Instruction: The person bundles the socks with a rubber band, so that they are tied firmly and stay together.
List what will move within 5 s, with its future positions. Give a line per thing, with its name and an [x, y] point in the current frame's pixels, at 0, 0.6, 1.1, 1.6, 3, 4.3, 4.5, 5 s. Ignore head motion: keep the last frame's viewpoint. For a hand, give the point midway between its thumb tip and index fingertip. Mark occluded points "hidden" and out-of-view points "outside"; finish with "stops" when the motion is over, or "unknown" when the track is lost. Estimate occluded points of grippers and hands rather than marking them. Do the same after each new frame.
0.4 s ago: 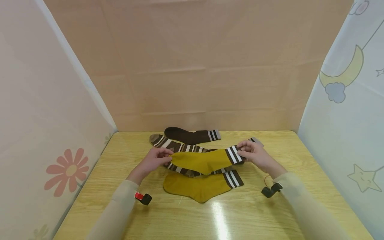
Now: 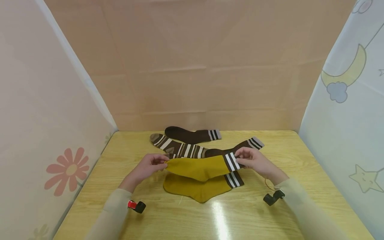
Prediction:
mustard yellow sock with striped cuff: [202, 168] [201, 181] [201, 184] stops
left hand: [170, 164] [167, 175] [168, 180] [169, 184] [170, 187] [165, 171] [163, 166] [160, 160]
right hand: [240, 160] [239, 171] [237, 178] [237, 179] [238, 181] [237, 171] [236, 170] [233, 169]

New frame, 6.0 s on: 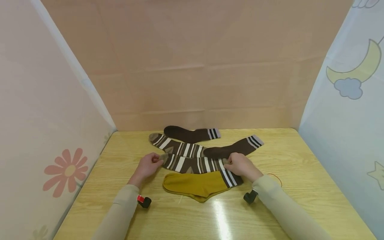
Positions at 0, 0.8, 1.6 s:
right hand: [232, 168] [229, 159] [231, 154]

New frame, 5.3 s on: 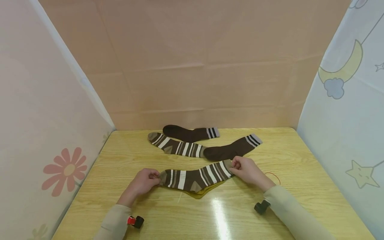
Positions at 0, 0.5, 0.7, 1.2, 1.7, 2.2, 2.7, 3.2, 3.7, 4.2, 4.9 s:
left hand: [162, 182] [160, 180] [159, 179] [158, 177] [159, 173] [159, 171] [160, 170] [160, 164] [152, 147] [152, 141] [153, 141]
right hand: [235, 170] [232, 167] [231, 167] [230, 167] [231, 163] [222, 159] [205, 158] [207, 157] [208, 153] [206, 151] [205, 152]

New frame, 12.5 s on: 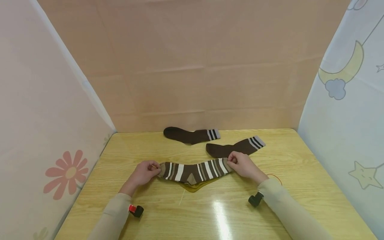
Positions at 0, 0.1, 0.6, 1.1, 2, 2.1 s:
left hand: [162, 171] [162, 171] [162, 165] [177, 156] [204, 157] [205, 156]
right hand: [232, 164] [232, 163] [239, 157] [253, 148] [263, 141] [263, 141]

